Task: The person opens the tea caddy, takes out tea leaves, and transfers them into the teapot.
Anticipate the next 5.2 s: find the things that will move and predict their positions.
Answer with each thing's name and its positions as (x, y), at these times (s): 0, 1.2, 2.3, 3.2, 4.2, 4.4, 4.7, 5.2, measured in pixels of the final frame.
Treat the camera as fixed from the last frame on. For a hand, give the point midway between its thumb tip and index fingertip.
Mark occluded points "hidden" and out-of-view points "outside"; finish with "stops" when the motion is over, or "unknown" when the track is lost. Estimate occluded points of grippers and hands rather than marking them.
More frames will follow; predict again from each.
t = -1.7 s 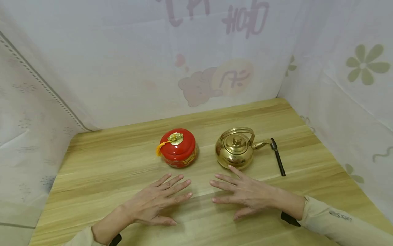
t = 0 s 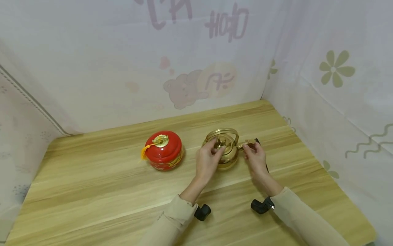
gold teapot lid: (223, 143) (223, 143) (217, 156) (206, 184) (205, 185) stops
left hand: (218, 142) (219, 139) (210, 153) (200, 181) (200, 184) (195, 181) (172, 166) (151, 143)
right hand: (241, 145) (241, 144) (241, 144) (242, 145) (242, 144) (244, 147) (242, 156) (188, 153)

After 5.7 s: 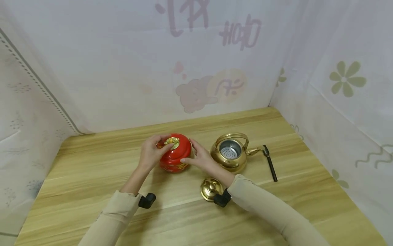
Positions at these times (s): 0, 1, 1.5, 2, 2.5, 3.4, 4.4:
red tea caddy lid with yellow tassel: (174, 146) (173, 144) (160, 150) (143, 170) (143, 183) (143, 190) (143, 190)
left hand: (166, 141) (167, 141) (152, 147) (135, 169) (135, 182) (135, 189) (144, 155)
right hand: (180, 149) (178, 148) (178, 148) (178, 148) (178, 148) (178, 148) (245, 160)

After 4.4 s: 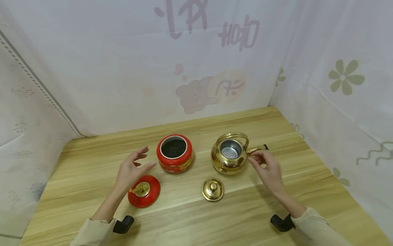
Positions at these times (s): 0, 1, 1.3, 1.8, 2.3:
dark long-handled tea scoop: (266, 147) (271, 157) (279, 139) (210, 132) (184, 147)
left hand: (145, 156) (161, 151) stops
right hand: (246, 159) (276, 169) (284, 150) (225, 144) (188, 146)

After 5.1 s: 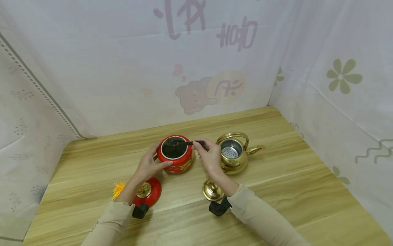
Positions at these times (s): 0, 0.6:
dark long-handled tea scoop: (189, 143) (204, 136)
clump of dark tea leaves: (173, 143) (184, 133)
right hand: (188, 142) (208, 137)

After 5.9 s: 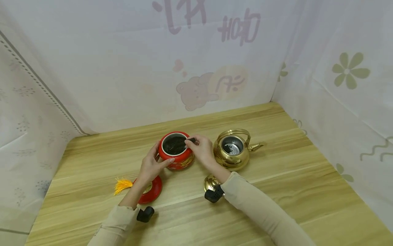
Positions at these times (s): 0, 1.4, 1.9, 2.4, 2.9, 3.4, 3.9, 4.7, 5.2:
dark long-handled tea scoop: hidden (200, 134) (231, 138) (255, 145) (258, 145) (259, 145) (258, 144) (257, 143) (255, 143)
clump of dark tea leaves: hidden (180, 133) (208, 137) (231, 143) (236, 144) stops

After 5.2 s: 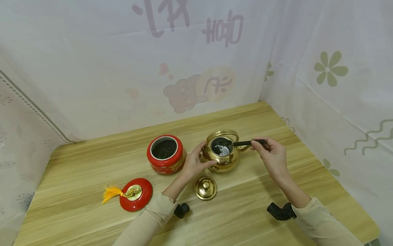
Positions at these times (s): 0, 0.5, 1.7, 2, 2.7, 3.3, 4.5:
dark long-handled tea scoop: (243, 143) (240, 143) (239, 143) (246, 144) (271, 142) (266, 152) (262, 155)
clump of dark tea leaves: (225, 143) (223, 144) (219, 148) stops
right hand: (249, 142) (244, 141) (242, 143) (253, 143) (278, 142) (269, 154) (263, 165)

